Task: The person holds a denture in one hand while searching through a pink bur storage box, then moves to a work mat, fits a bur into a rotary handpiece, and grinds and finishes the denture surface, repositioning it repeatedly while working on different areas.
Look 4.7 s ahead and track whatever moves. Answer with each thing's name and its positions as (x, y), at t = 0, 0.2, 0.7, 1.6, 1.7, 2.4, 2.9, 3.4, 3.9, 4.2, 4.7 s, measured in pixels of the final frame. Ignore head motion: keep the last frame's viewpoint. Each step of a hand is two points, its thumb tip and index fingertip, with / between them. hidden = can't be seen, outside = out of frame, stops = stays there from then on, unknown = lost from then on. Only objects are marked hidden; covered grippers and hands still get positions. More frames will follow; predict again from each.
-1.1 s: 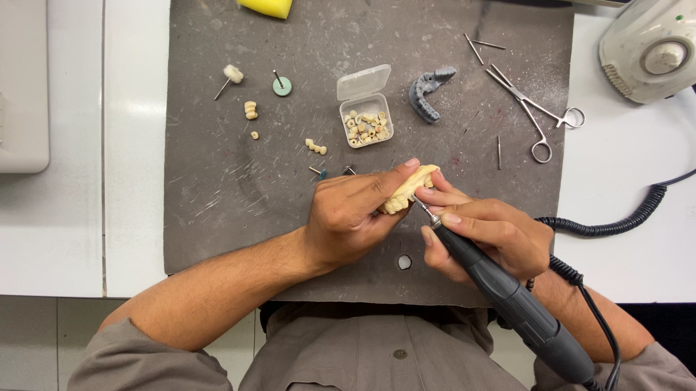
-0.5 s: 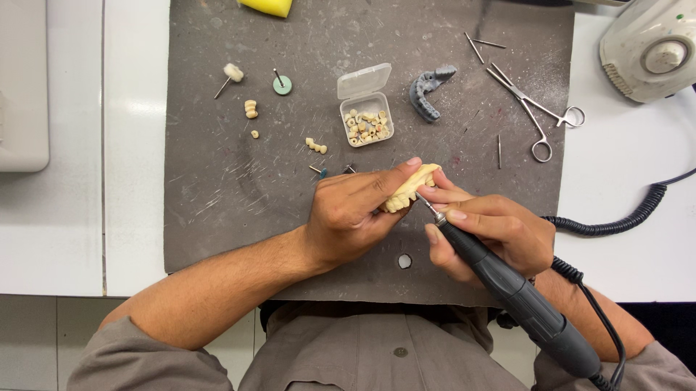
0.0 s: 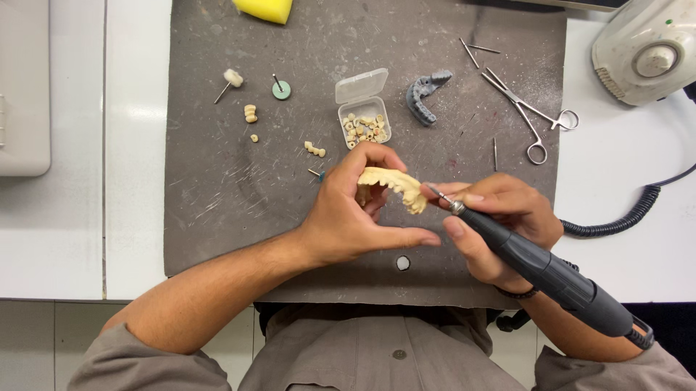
cream-yellow dental arch model: (398, 185) (391, 191) (392, 195) (396, 222) stops
dark gray rotary handpiece: (538, 267) (532, 282) (540, 279) (521, 296) (522, 298) (518, 307) (515, 308) (512, 303) stops
left hand: (423, 239)/(397, 173) (412, 229)/(378, 169) (381, 218)/(418, 155) (406, 229)/(423, 189) (408, 233)/(424, 189) (415, 231)/(427, 195) (424, 232)/(435, 182) stops
right hand: (453, 220)/(473, 201) (438, 241)/(455, 217) (461, 233)/(487, 211) (445, 253)/(468, 229) (448, 254)/(469, 229) (444, 259)/(470, 237) (432, 257)/(459, 238) (429, 252)/(456, 233) stops

